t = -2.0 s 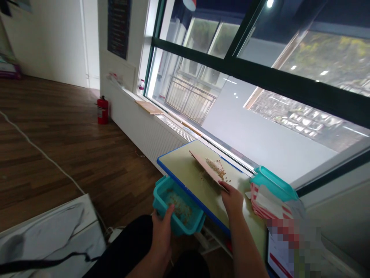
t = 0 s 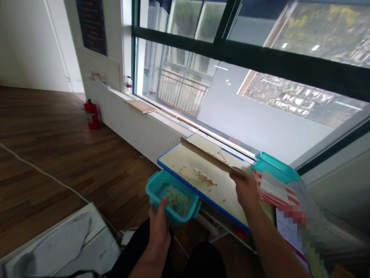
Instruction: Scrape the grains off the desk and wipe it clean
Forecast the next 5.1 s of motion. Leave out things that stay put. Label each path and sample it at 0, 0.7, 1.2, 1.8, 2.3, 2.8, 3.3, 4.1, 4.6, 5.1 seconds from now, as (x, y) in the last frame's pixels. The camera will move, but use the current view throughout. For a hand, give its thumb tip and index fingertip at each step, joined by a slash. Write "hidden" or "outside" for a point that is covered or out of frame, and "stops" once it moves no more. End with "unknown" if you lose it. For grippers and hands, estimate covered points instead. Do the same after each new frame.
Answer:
brown cardboard piece: (208, 158) (175, 164) (177, 188) (218, 159) (214, 170) (207, 177) (205, 184) (209, 188) (211, 190) (217, 182)
teal plastic tub: (173, 197) (169, 195) (176, 199) (184, 203) (185, 204) (185, 204) (180, 201) (183, 203) stops
left hand: (166, 196)/(162, 194) (160, 192)/(153, 191) unknown
right hand: (231, 173)/(230, 166) (195, 154)/(195, 155) (204, 166)/(203, 167) (240, 178)/(239, 173) (237, 187)/(231, 183) (233, 195)/(227, 188) (235, 200)/(229, 191) (237, 203)/(232, 194) (238, 201)/(234, 193) (242, 194)/(239, 188)

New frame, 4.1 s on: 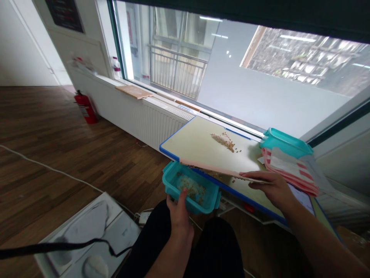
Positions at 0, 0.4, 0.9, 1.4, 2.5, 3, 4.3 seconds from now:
brown cardboard piece: (217, 171) (219, 173) (225, 164) (274, 188) (239, 174) (226, 173) (203, 172)
right hand: (249, 184)/(242, 175) (250, 182)/(244, 174) (254, 175)/(250, 168) (289, 216)/(292, 239) (249, 196)/(259, 221) (234, 195)/(237, 214) (236, 200)/(225, 187)

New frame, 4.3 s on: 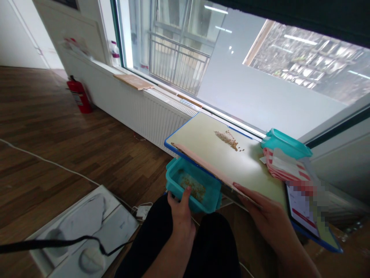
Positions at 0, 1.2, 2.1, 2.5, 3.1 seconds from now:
brown cardboard piece: (211, 170) (221, 173) (229, 181) (235, 186) (246, 195)
right hand: (245, 199)/(233, 186) (253, 197)/(243, 186) (265, 213)/(254, 198) (271, 218)/(261, 204) (281, 227)/(271, 212)

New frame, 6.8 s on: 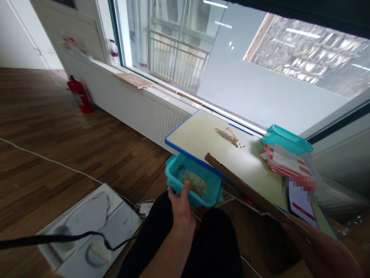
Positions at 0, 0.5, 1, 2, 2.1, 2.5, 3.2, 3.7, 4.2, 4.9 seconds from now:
brown cardboard piece: (251, 193) (245, 185) (252, 178) (205, 164) (203, 163) (199, 168) (211, 141) (202, 153) (199, 155) (203, 157)
teal plastic tub: (194, 180) (192, 180) (192, 180) (190, 179) (194, 180) (197, 183) (193, 180) (189, 176) stops
left hand: (187, 181)/(178, 179) (185, 181)/(175, 180) (184, 180)/(173, 180) (184, 180)/(172, 180) (188, 182)/(175, 182) (192, 183)/(178, 183) (187, 182)/(175, 182) (183, 178)/(173, 179) (182, 178)/(170, 179) (181, 178)/(169, 178)
right hand: (286, 229)/(274, 214) (289, 218)/(276, 203) (280, 199)/(274, 192) (240, 179)/(227, 172) (239, 181)/(227, 173) (236, 189)/(225, 179) (237, 158)/(232, 153) (233, 175)/(225, 168) (229, 172)/(222, 164) (235, 177)/(227, 169)

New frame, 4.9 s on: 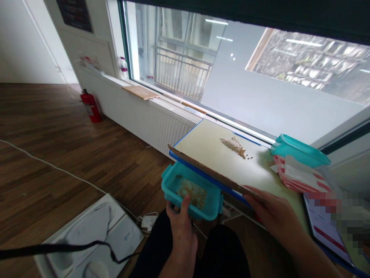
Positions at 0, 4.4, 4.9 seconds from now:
brown cardboard piece: (209, 171) (232, 132) (225, 136)
right hand: (246, 196)/(236, 186) (254, 143)/(249, 140) (252, 145)/(245, 141)

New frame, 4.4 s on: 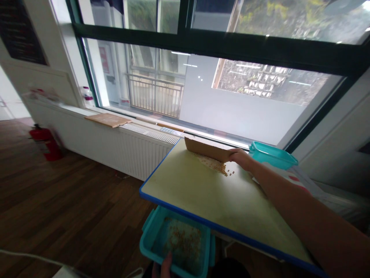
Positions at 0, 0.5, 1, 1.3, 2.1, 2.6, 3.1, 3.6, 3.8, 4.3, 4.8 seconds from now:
brown cardboard piece: (208, 150) (203, 156) (202, 165) (204, 166) (165, 170) (176, 184) (193, 205) (203, 224) (204, 229) (203, 218) (206, 219)
teal plastic tub: hidden (175, 241) (185, 241) (179, 236) (172, 235) (182, 236) (189, 239) (197, 240) (198, 240) (201, 249) (206, 253)
pile of loose grains: (214, 164) (212, 167) (209, 172) (212, 174) (216, 180) stops
right hand: (231, 158)/(226, 156) (229, 161)/(222, 158) (230, 166)/(222, 162) (229, 166)/(223, 163) (188, 162)/(183, 160) (200, 169)/(197, 166) (217, 180)/(214, 179) (230, 191)/(226, 192) (233, 196)/(228, 196) (246, 216)/(232, 208) (257, 238)/(239, 234)

